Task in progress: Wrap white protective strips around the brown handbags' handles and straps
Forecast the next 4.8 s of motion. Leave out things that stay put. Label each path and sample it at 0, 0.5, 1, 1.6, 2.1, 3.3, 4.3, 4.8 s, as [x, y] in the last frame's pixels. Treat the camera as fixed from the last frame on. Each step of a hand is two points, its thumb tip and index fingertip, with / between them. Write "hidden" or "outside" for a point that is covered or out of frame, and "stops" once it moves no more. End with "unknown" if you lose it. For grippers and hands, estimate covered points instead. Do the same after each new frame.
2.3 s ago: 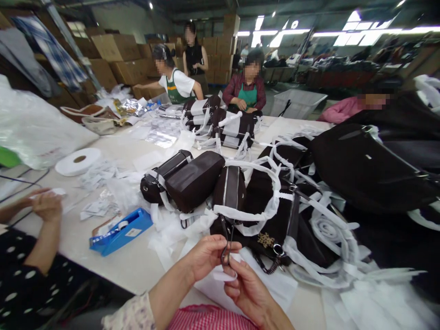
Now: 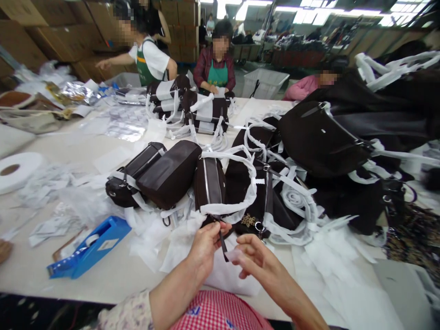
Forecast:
small white protective strip: [234, 256] [241, 266] [250, 265] [229, 255] [226, 259] [247, 261] [230, 250] [224, 248]
right hand: [235, 253]/[233, 248] [244, 267]/[242, 271] [258, 278]/[252, 266] [231, 264]/[231, 267] [227, 260]/[228, 265] [253, 266]/[250, 265] [230, 259]/[231, 249] [225, 247]/[239, 228]

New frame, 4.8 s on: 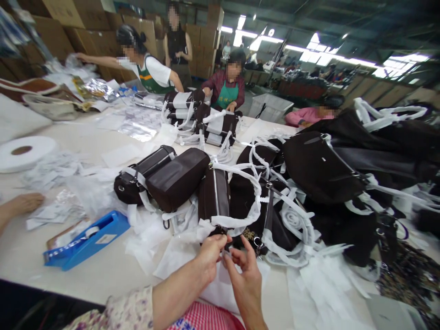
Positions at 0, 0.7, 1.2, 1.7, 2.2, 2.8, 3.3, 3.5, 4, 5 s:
small white protective strip: [225, 257] [220, 254] [215, 247] [214, 248] [206, 248] [206, 252] [205, 247] [204, 241] [205, 245] [206, 239]
left hand: [227, 237]/[230, 240] [221, 231]/[227, 234] [221, 243]/[221, 246] [221, 249]/[219, 252] [211, 246]/[210, 255] [202, 232]/[205, 243] [210, 232]/[210, 237] [210, 232]/[209, 239] [208, 234]/[210, 237] [209, 223]/[205, 239]
right hand: [228, 255]/[241, 239] [219, 233]/[238, 215] [222, 227]/[233, 206] [221, 226]/[206, 224] [209, 225]/[203, 230] [203, 227]/[200, 229] [207, 229]/[204, 230] [206, 227]/[204, 230] [207, 230]/[206, 232] [207, 227]/[209, 243]

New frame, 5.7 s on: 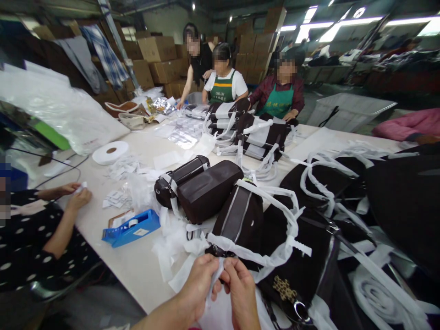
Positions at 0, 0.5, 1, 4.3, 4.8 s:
small white protective strip: [217, 273] [215, 264] [205, 270] hidden hidden
left hand: [224, 254]/[219, 266] [220, 254]/[215, 264] [216, 258]/[215, 264] unknown
right hand: [226, 258]/[225, 270] [221, 255]/[218, 263] [216, 257]/[215, 264] outside unknown

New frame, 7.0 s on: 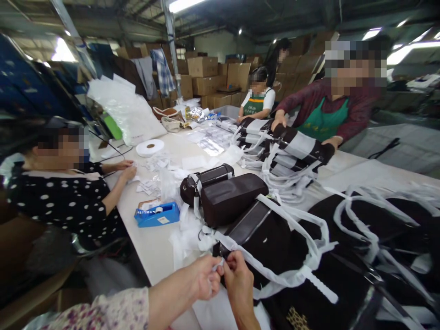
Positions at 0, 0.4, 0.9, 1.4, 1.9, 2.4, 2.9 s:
brown handbag with wrapped handles and zipper pull: [257, 243] [257, 238] [250, 233] [250, 232] [251, 236] stops
small white protective strip: [218, 266] [218, 259] [213, 253] [212, 252] [212, 253] [212, 261] [209, 258]
right hand: [224, 259]/[228, 264] [227, 259]/[228, 264] [219, 239]/[212, 243] [217, 246]/[208, 248] [220, 252]/[221, 262] [216, 267]/[213, 271] [217, 250]/[216, 259]

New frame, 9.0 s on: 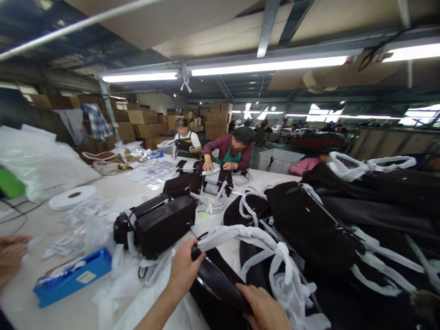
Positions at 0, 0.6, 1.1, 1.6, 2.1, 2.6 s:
brown handbag with gold charm: [219, 293] [227, 300] [227, 292] [227, 282] stops
left hand: [201, 254]/[200, 248] [201, 260]/[198, 242] [200, 256]/[199, 245] outside outside outside/[205, 324]
right hand: [254, 317]/[233, 289] outside outside outside outside outside

